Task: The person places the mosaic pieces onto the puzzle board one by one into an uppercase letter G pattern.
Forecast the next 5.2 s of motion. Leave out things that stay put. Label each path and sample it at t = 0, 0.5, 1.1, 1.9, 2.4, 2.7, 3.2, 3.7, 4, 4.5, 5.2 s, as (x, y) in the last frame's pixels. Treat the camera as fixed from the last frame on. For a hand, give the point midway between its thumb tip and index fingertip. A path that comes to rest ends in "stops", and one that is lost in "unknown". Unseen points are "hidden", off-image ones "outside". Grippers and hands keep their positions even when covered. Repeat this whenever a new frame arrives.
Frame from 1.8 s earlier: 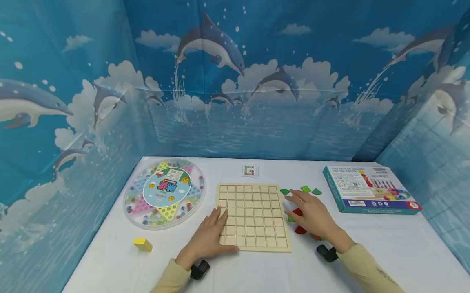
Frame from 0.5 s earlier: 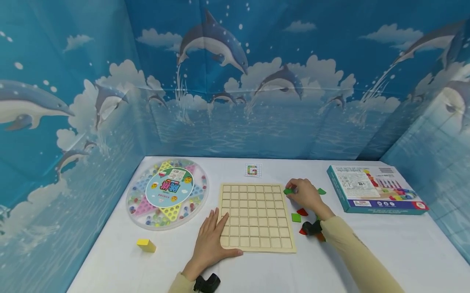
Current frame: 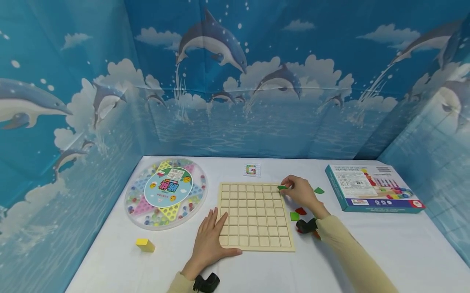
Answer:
dark green quarter-circle tile: (283, 187) (258, 188) (239, 194) (234, 195) stops
right hand: (288, 189) (263, 190) (247, 193) (241, 193) (242, 194) (243, 194) (257, 189) (304, 185) (313, 189) (314, 189) (308, 187)

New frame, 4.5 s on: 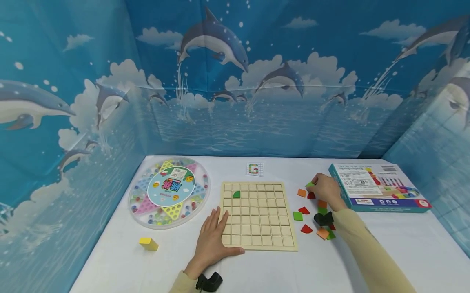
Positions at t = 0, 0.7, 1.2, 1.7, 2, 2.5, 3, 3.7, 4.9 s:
light green square tile: (310, 186) (303, 185) (265, 190) (246, 194) stops
right hand: (317, 188) (311, 186) (275, 190) (254, 193) (253, 193) (253, 193) (253, 193) (293, 186) (307, 194)

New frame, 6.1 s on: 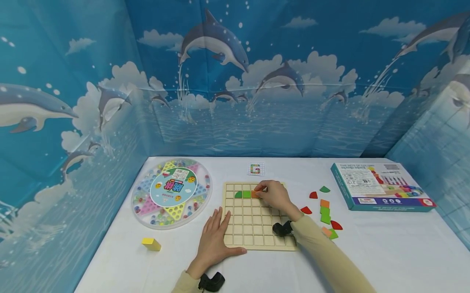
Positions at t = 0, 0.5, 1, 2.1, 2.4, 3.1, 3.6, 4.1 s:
dark green quarter-circle tile: (325, 190) (325, 190) (325, 190) hidden hidden (321, 185) (317, 184) (306, 182)
right hand: (263, 192) (263, 192) (264, 192) (303, 184) (323, 185) (326, 188) (324, 186) (312, 183)

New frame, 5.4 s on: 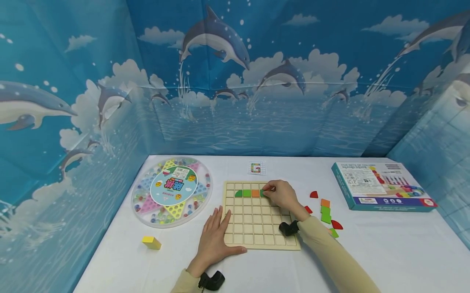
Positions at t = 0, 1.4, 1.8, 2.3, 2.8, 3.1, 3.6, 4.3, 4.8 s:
light green square tile: (300, 215) (300, 215) (300, 215) (300, 215) (298, 210) (274, 203) (243, 201) (239, 201) (239, 200)
right hand: (270, 192) (299, 193) (310, 210) (308, 217) (304, 210) (282, 205) (252, 201) (246, 199) (247, 199)

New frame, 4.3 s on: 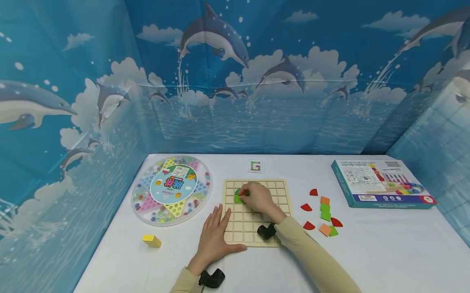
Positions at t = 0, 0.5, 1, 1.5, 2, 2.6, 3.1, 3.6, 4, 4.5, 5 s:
orange square tile: (325, 200) (325, 200) (325, 200) (325, 200) (325, 201) (325, 200) (306, 195) (257, 203) (240, 206) stops
right hand: (246, 198) (247, 198) (261, 197) (312, 195) (330, 202) (332, 202) (310, 195) (264, 204) (248, 206) stops

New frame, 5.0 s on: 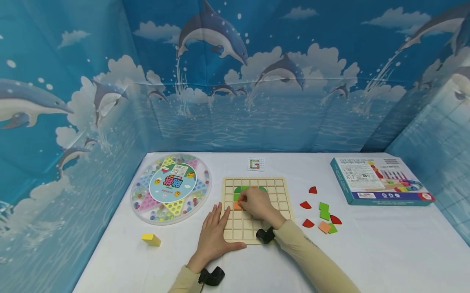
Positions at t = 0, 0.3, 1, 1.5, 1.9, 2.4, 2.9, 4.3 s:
light green square tile: (324, 207) (324, 207) (324, 207) (324, 207) (324, 206) (295, 204) (246, 214) (237, 215)
right hand: (246, 204) (247, 205) (314, 203) (333, 212) (333, 209) (302, 206) (256, 214) (247, 218)

